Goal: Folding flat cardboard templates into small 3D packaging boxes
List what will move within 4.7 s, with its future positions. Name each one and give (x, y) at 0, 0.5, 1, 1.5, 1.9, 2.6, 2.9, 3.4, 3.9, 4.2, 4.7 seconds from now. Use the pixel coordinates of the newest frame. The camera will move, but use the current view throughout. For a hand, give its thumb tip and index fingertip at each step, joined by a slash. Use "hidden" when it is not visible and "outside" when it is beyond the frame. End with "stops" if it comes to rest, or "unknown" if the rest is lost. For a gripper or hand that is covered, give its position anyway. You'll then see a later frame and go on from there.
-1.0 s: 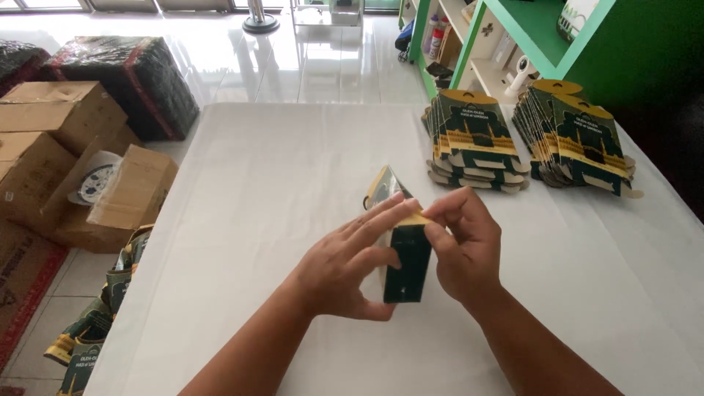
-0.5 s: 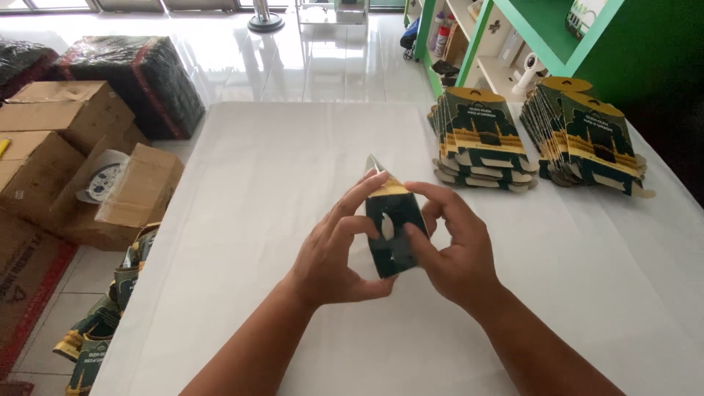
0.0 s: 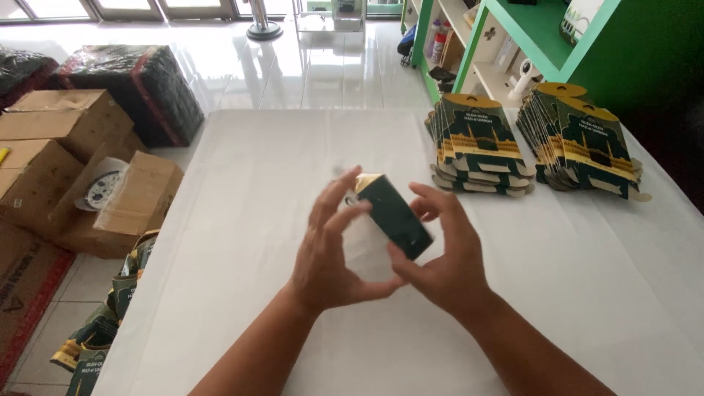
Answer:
green and gold cardboard box: (388, 216) (387, 235) (379, 215) (402, 179) (376, 215) (392, 238) (376, 222) (373, 222) (372, 221) (372, 223) (377, 230)
left hand: (411, 276)/(372, 207) (397, 267)/(373, 218) (379, 230)/(362, 190) (359, 205)/(324, 177) (405, 257)/(347, 168) (400, 269)/(376, 194) (395, 256)/(355, 180) (344, 205)/(361, 183) (334, 202)/(352, 188) (361, 226)/(340, 198) (332, 193)/(357, 219)
right hand: (388, 248)/(416, 185) (395, 266)/(400, 215) (400, 243)/(427, 187) (436, 195)/(459, 170) (414, 219)/(409, 183) (419, 250)/(390, 233) (411, 240)/(404, 229) (391, 240)/(382, 217) (405, 227)/(412, 198) (400, 236)/(413, 200) (442, 219)/(417, 221)

